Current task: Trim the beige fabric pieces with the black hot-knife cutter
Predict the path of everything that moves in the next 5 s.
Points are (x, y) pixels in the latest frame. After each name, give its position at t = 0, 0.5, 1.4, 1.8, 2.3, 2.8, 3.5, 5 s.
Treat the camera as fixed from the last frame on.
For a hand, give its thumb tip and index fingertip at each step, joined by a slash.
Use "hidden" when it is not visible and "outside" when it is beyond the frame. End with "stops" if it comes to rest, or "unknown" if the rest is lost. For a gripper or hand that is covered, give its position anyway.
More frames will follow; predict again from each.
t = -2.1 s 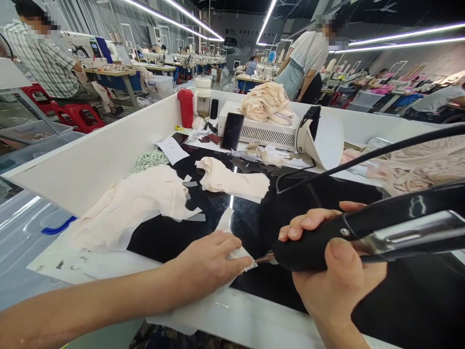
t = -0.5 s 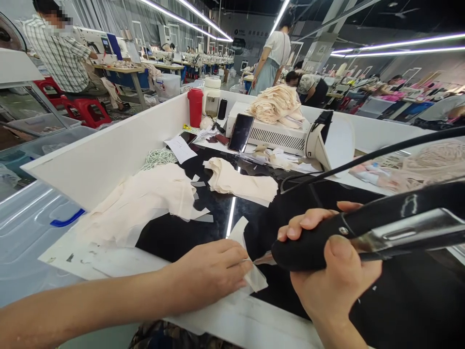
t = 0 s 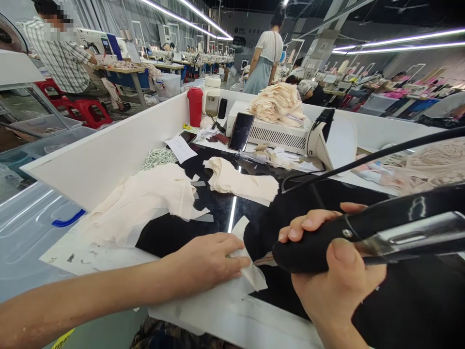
black hot-knife cutter: (378, 233) (374, 227) (416, 270) (424, 272) (422, 274) (407, 246) (402, 240) (356, 229)
beige fabric piece: (243, 273) (244, 273) (242, 273) (233, 246) (232, 247) (241, 266) (239, 265) (232, 273)
left hand: (239, 269)/(246, 263) (241, 273)/(249, 263) (243, 271)/(247, 262) (256, 287)/(260, 280) (250, 284)/(258, 278) (247, 279)/(259, 277) (244, 280)/(257, 277) (236, 254)/(237, 254)
right hand: (326, 227)/(342, 210) (325, 222)/(344, 206) (374, 264)/(382, 235) (371, 266)/(377, 235) (365, 265)/(374, 234) (341, 239)/(359, 219) (337, 231)/(354, 216) (325, 217)/(345, 201)

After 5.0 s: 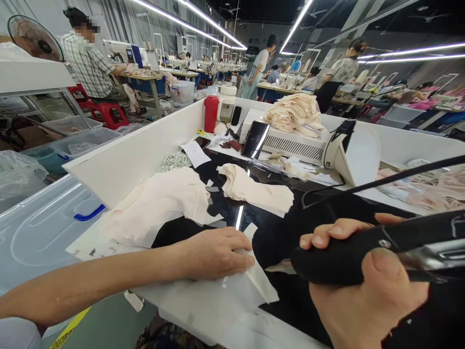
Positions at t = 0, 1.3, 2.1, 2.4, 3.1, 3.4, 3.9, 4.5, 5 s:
black hot-knife cutter: (392, 252) (388, 233) (384, 232) (383, 236) (371, 227) (359, 220) (354, 213) (380, 213) (459, 220)
beige fabric piece: (243, 283) (245, 284) (241, 281) (240, 280) (242, 290) (242, 291) (242, 291) (242, 280) (237, 272)
left hand: (248, 264)/(249, 264) (247, 271)/(252, 268) (248, 253)/(254, 257) (243, 250)/(248, 254) (241, 264)/(248, 262) (242, 266)/(250, 262) (242, 266)/(251, 261) (244, 246)/(252, 243) (238, 231)/(237, 242)
right hand: (357, 235)/(376, 220) (331, 220)/(354, 208) (328, 225)/(344, 212) (331, 229)/(347, 215) (325, 218)/(347, 207) (317, 212)/(340, 203) (312, 204)/(336, 196) (329, 208)/(348, 197) (429, 247)/outside

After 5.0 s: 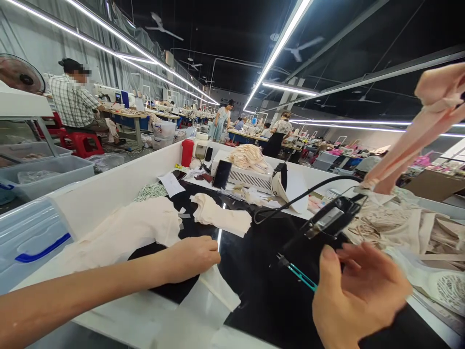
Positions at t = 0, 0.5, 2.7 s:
beige fabric piece: (207, 302) (244, 328) (223, 221)
left hand: (209, 257)/(207, 269) (238, 273)/(244, 287) (212, 201)/(209, 202)
right hand: (313, 244)/(338, 241) (237, 273)/(225, 299) (238, 217)/(235, 212)

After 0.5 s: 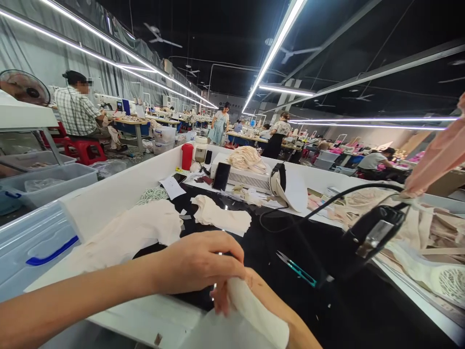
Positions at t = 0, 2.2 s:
beige fabric piece: (243, 320) (224, 222)
left hand: (237, 269)/(243, 282) (213, 203)/(210, 204)
right hand: (236, 268)/(226, 296) (239, 218)/(236, 213)

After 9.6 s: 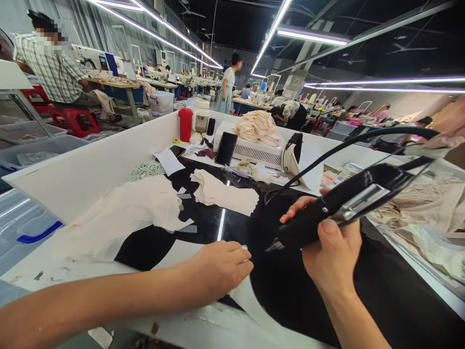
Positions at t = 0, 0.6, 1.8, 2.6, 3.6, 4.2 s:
black hot-knife cutter: (341, 206) (311, 197) (315, 202) (315, 200) (310, 202) (303, 203)
beige fabric piece: (214, 271) (201, 264) (194, 261) stops
left hand: (232, 268)/(245, 274) (235, 277)/(246, 282) (237, 275)/(242, 278) stops
right hand: (315, 214)/(320, 196) (290, 207)/(299, 197) (291, 211)/(297, 196) (293, 211)/(297, 203) (283, 208)/(293, 200) (278, 209)/(288, 197)

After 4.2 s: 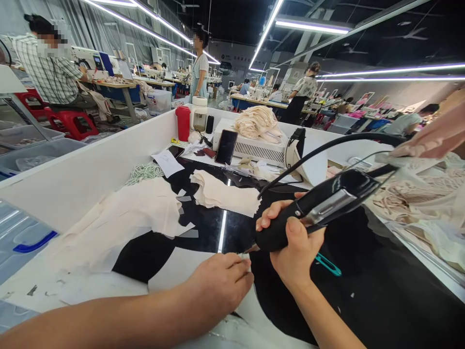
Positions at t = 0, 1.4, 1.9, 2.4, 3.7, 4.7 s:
black hot-knife cutter: (316, 210) (423, 276) (423, 278) (440, 296) (418, 285) (372, 256)
beige fabric piece: (196, 264) (200, 260) (199, 260) (200, 260) (202, 255) (201, 256)
left hand: (245, 277)/(246, 275) (262, 330)/(261, 307) (259, 325)/(258, 304) (258, 325)/(258, 303) (248, 316)/(250, 299) (251, 313)/(254, 300)
right hand: (284, 212)/(294, 198) (366, 270)/(379, 246) (364, 278)/(371, 248) (379, 289)/(384, 257) (352, 273)/(367, 250) (319, 249)/(338, 235)

